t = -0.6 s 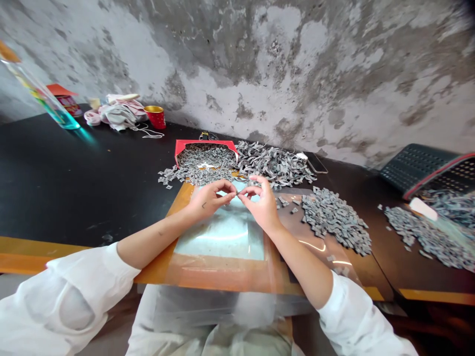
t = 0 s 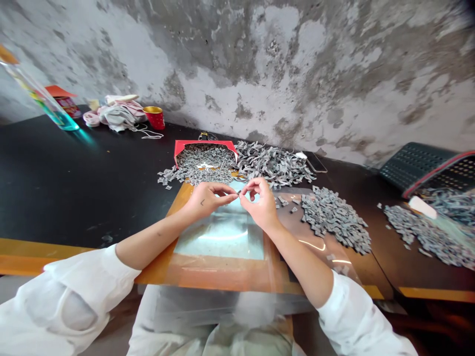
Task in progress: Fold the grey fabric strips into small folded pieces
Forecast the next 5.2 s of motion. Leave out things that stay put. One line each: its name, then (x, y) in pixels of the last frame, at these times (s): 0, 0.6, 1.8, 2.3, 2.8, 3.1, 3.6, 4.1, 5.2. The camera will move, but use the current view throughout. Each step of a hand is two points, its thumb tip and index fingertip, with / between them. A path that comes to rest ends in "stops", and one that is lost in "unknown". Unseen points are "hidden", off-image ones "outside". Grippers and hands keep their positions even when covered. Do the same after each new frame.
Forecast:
grey fabric strip: hidden hidden hidden (252, 191) (256, 189) (251, 186) (242, 191) (240, 194) (237, 198)
left hand: (237, 196)/(235, 197) (237, 198)/(234, 198) (231, 201)/(235, 200) (227, 204)/(230, 204) (227, 204)/(226, 202) (229, 194)/(230, 191) (232, 196)/(232, 195) (234, 196)/(235, 195) (234, 198)/(234, 190)
right hand: (241, 196)/(248, 188) (241, 194)/(247, 188) (239, 200)/(242, 198) (254, 194)/(249, 185) (252, 189)/(248, 187) (252, 187)/(251, 177) (238, 196)/(240, 187) (239, 196)/(241, 186) (240, 199)/(237, 193)

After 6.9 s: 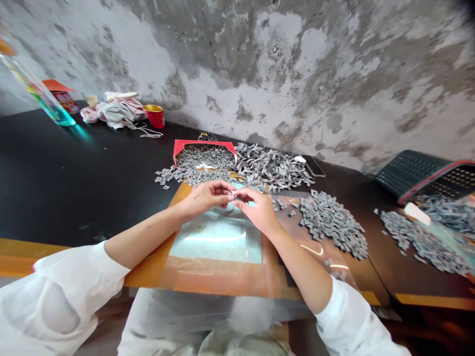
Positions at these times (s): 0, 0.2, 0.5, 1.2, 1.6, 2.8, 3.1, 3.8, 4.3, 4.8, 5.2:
left hand: (234, 199)/(235, 192) (234, 198)/(234, 190) (230, 195)/(232, 190) (234, 200)/(231, 201) (234, 201)/(227, 194) (236, 205)/(236, 200) (236, 205)/(235, 198) (235, 203)/(233, 205) (234, 196)/(235, 195) (236, 204)/(236, 198) (234, 199)/(232, 202)

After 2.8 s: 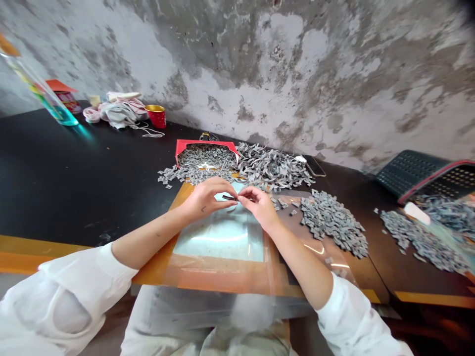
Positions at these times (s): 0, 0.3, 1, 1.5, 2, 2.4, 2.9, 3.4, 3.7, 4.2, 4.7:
left hand: (238, 204)/(238, 199) (238, 205)/(237, 197) (237, 202)/(235, 204) (237, 195)/(237, 194) (238, 203)/(237, 198) (236, 198)/(234, 201) stops

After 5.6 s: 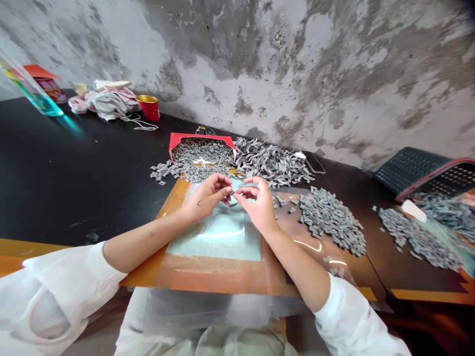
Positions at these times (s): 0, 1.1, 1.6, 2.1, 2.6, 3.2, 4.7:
left hand: (233, 188)/(230, 185) (235, 189)/(221, 181) (235, 192)/(221, 183) (232, 190)/(219, 184) (233, 189)/(219, 185) (233, 191)/(221, 185) (236, 195)/(234, 192)
right hand: (235, 195)/(246, 183) (233, 196)/(241, 186) (235, 197)/(241, 185) (234, 197)/(246, 181) (234, 196)/(247, 187) (234, 196)/(246, 188) (240, 197)/(251, 197)

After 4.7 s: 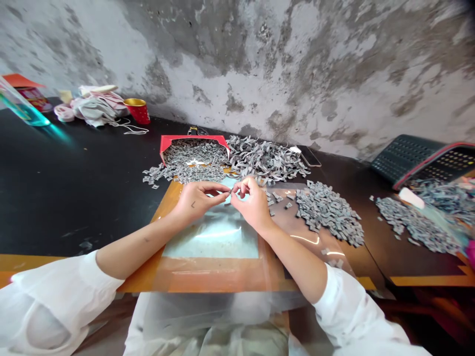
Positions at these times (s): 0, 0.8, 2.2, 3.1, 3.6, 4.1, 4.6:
grey fabric strip: (231, 192) (233, 195) (230, 191) (244, 182) hidden hidden hidden
grey fabric strip: (227, 204) (227, 204) (227, 204) (227, 204) (230, 203) (233, 193) (229, 193)
left hand: (230, 194)/(228, 191) (229, 199)/(236, 191) (228, 195)/(228, 192) (212, 178)/(213, 171) (215, 186)/(215, 181) (219, 183)/(218, 187) (224, 189)/(220, 195)
right hand: (235, 196)/(245, 195) (232, 196)/(244, 193) (230, 193)/(239, 187) (252, 186)/(244, 186) (228, 204)/(228, 204) (232, 196)/(229, 196) (232, 194)/(232, 197)

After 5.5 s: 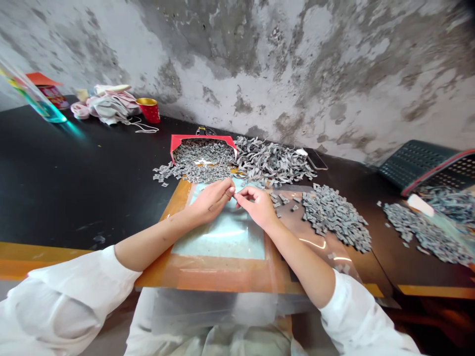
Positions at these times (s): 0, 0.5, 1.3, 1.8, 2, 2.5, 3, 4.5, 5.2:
left hand: (235, 189)/(232, 197) (233, 187)/(229, 197) (233, 188)/(232, 190) (237, 192)/(230, 194) (237, 196)/(231, 193) (237, 196)/(231, 192) (237, 199)/(230, 198) (238, 195)/(238, 188) (235, 198)/(233, 184)
right hand: (235, 195)/(236, 201) (231, 201)/(235, 191) (235, 196)/(235, 192) (235, 197)/(236, 192) (234, 199)/(234, 194) (231, 201)/(233, 195) (236, 198)/(239, 180) (239, 193)/(245, 188) (236, 197)/(235, 194)

